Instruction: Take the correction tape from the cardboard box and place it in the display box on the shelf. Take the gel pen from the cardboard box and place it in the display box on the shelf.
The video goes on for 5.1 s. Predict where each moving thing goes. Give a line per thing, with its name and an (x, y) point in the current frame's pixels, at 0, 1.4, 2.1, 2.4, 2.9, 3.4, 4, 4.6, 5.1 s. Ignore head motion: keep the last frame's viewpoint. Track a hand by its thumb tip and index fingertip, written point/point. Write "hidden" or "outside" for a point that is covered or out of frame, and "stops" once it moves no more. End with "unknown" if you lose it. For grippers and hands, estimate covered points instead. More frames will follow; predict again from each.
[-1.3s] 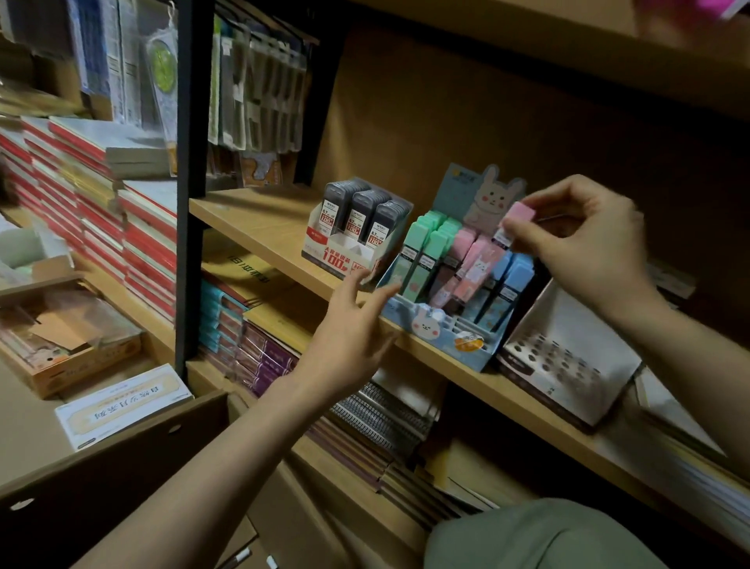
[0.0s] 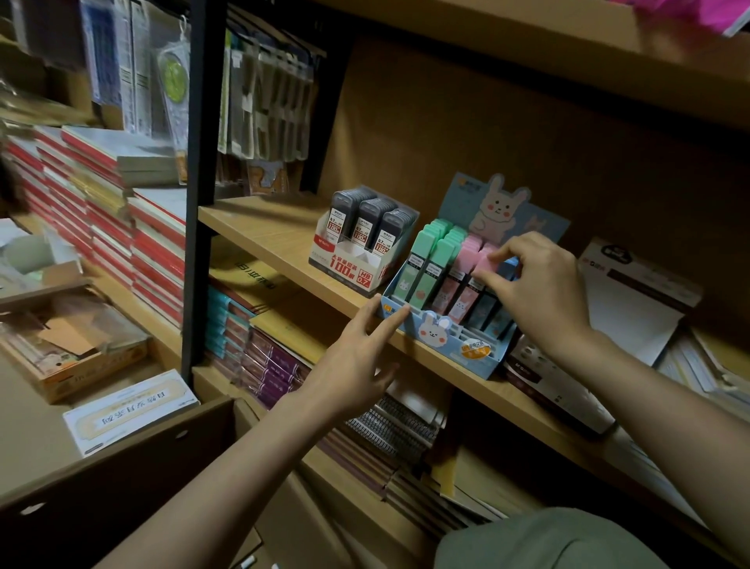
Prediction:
bunch of white-capped gel pens: hidden outside outside outside outside outside outside outside (286, 415)
left hand: (398, 364)/(410, 294) outside outside outside outside outside outside (184, 532)/(189, 538) (322, 406)/(329, 397)
right hand: (478, 269)/(492, 263) outside outside (235, 568)/(223, 559) outside outside outside (235, 492)/(230, 481) (330, 365)/(322, 357)

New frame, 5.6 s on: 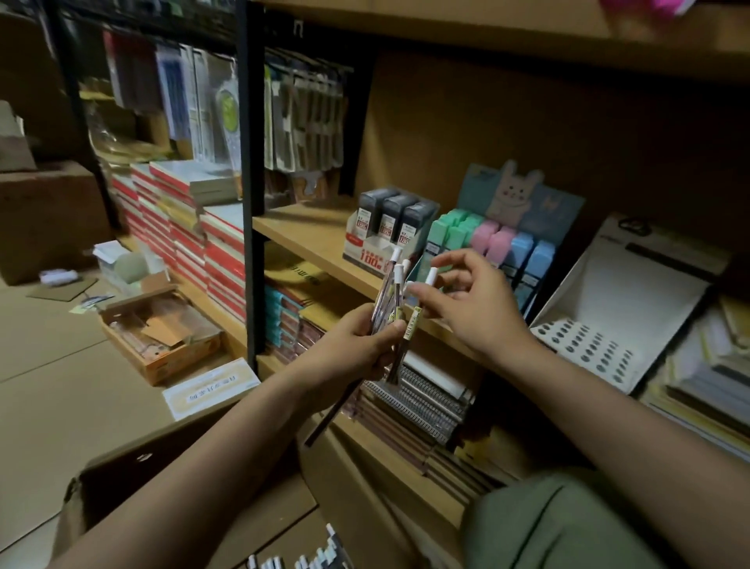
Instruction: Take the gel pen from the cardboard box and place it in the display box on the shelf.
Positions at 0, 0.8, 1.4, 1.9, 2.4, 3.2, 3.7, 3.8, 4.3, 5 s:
bunch of white-capped gel pens: (375, 328) (414, 319) (431, 328) (490, 314) (500, 310) (507, 299) (504, 300) (505, 299) (502, 300) (483, 300)
white-capped gel pen: hidden (584, 292) (585, 280) (583, 268) (585, 268) (582, 275) (571, 277) stops
left hand: (405, 324)/(409, 322) (439, 323)/(442, 334) (453, 340)/(456, 344) (512, 326)/(513, 322) (519, 323)/(517, 317) (523, 317)/(517, 313) (520, 321)/(517, 315) (518, 319)/(516, 316) (519, 321)/(514, 313) (509, 305)/(506, 308)
right hand: (411, 287)/(429, 267) (589, 265)/(614, 253) (586, 250)/(607, 226) (581, 244)/(600, 229) (582, 244)/(604, 238) (588, 235)/(594, 237) (576, 243)/(579, 243) (576, 243)/(579, 242) (562, 282)/(590, 233) (614, 224)/(628, 197)

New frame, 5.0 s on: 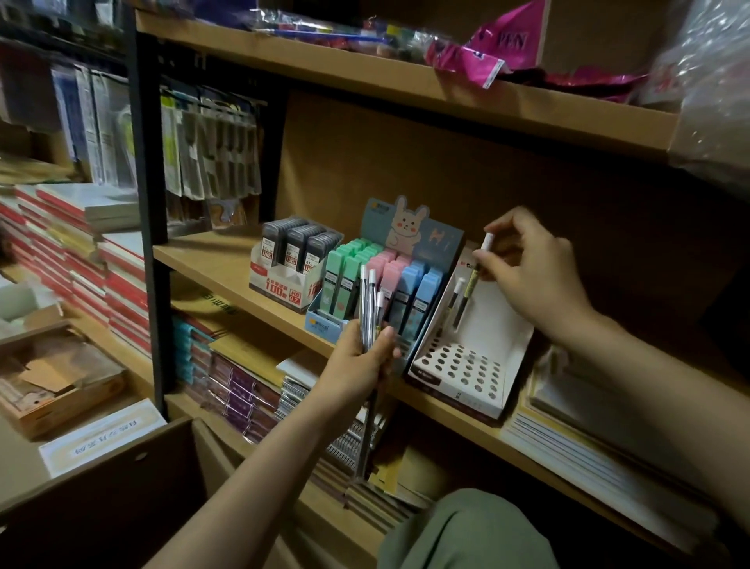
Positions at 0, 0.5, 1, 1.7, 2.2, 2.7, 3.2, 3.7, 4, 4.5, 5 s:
bunch of white-capped gel pens: (370, 326) (396, 331) (395, 335) (367, 316) (310, 281) (396, 325) (399, 322) (402, 331) stops
white-capped gel pen: (471, 282) (454, 300) (454, 300) hidden hidden hidden hidden hidden hidden hidden hidden
white-capped gel pen: hidden hidden hidden hidden (380, 392) (430, 309) (457, 285) (457, 306) (456, 307) (453, 309) (440, 320)
left hand: (392, 330)/(393, 333) (413, 353)/(410, 346) (412, 354)/(409, 344) (389, 322)/(392, 323) (337, 291)/(345, 290) (413, 351)/(420, 346) (410, 347)/(411, 346) (412, 351)/(413, 351) (413, 350)/(413, 353) (413, 352)/(415, 353) (414, 355)/(418, 350)
right hand: (475, 254)/(483, 232) (457, 274)/(469, 263) (456, 273)/(469, 264) (439, 307)/(449, 278) (372, 392)/(381, 315) (413, 318)/(442, 247) (455, 262)/(465, 241) (459, 280)/(462, 260) (461, 278)/(463, 259) (456, 281)/(464, 270) (446, 290)/(456, 289)

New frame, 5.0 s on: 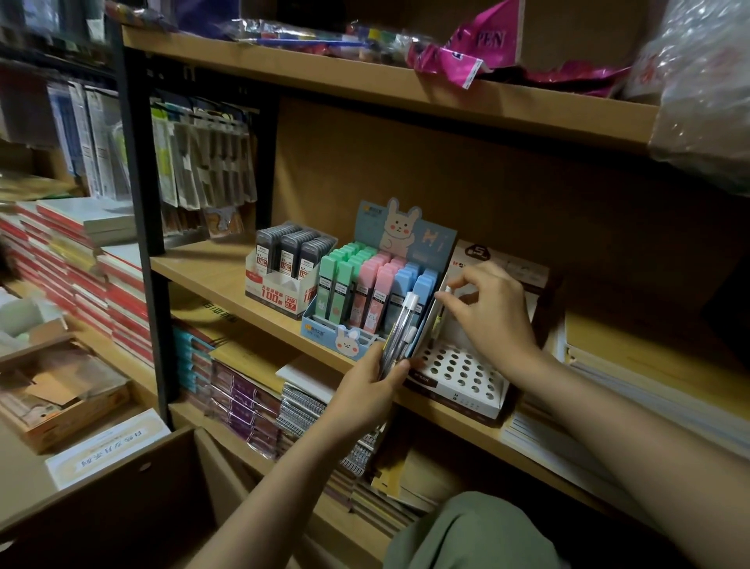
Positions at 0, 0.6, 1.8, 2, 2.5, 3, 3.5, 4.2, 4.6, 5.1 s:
bunch of white-capped gel pens: (398, 336) (391, 320) (404, 335) (406, 333) (400, 320) (436, 320) hidden hidden hidden hidden
white-capped gel pen: hidden hidden hidden hidden hidden (449, 311) (481, 290) (460, 310) (457, 314) hidden
white-capped gel pen: hidden hidden hidden hidden hidden hidden (422, 335) (417, 339) (416, 341) (438, 319)
left hand: (409, 358)/(413, 353) (397, 345)/(409, 352) (407, 353)/(420, 356) (406, 353)/(419, 356) (407, 346)/(426, 354) (447, 335)/(454, 353) (424, 346)/(436, 345) (418, 350)/(427, 355) (415, 350)/(427, 355) (438, 336)/(458, 337)
right hand: (440, 292)/(449, 290) (439, 296)/(441, 274) (446, 290)/(448, 277) (443, 293)/(448, 287) (451, 282)/(448, 263) (444, 295)/(438, 288) (486, 273)/(486, 252) (467, 285)/(471, 271) (462, 284)/(463, 284) (451, 299)/(448, 277)

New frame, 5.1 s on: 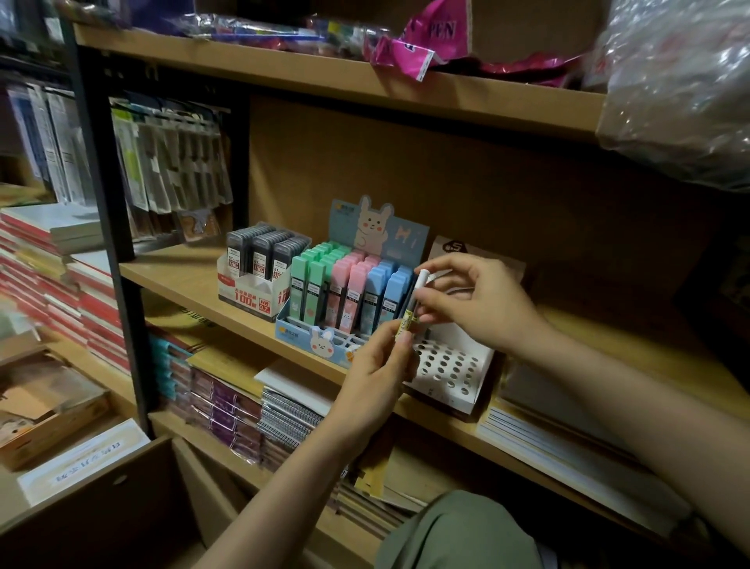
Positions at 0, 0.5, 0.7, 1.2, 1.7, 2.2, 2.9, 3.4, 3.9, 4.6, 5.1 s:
white-capped gel pen: (407, 317) (443, 300) (439, 303) (433, 302) (432, 311) (427, 315) stops
left hand: (409, 333)/(429, 334) (423, 398)/(427, 367) (418, 401)/(425, 366) (410, 405)/(423, 364) (404, 403)/(422, 364) (277, 465)/(281, 451) outside outside outside outside outside
right hand: (420, 296)/(417, 274) (452, 275)/(450, 259) (447, 276)/(445, 264) (441, 275)/(437, 263) (439, 288)/(438, 276) (319, 397)/(313, 392) outside outside outside outside outside

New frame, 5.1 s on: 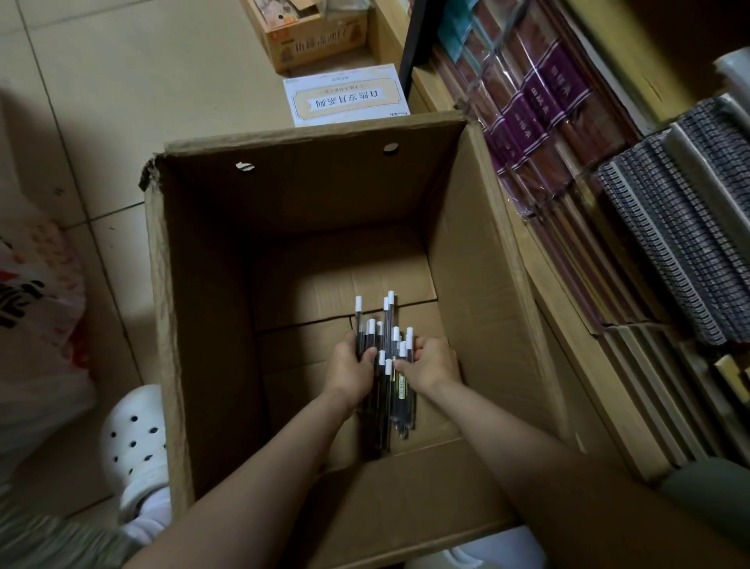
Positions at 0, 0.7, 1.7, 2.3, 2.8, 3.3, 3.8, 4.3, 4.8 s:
bunch of white-capped gel pens: (366, 346) (358, 327) hidden hidden hidden hidden hidden hidden hidden
small bunch of white-capped gel pens: (402, 378) (420, 336) hidden hidden hidden hidden hidden hidden hidden
left hand: (370, 348)/(373, 334) (377, 303)/(385, 303) unknown
right hand: (394, 362)/(400, 354) (411, 316)/(412, 305) unknown

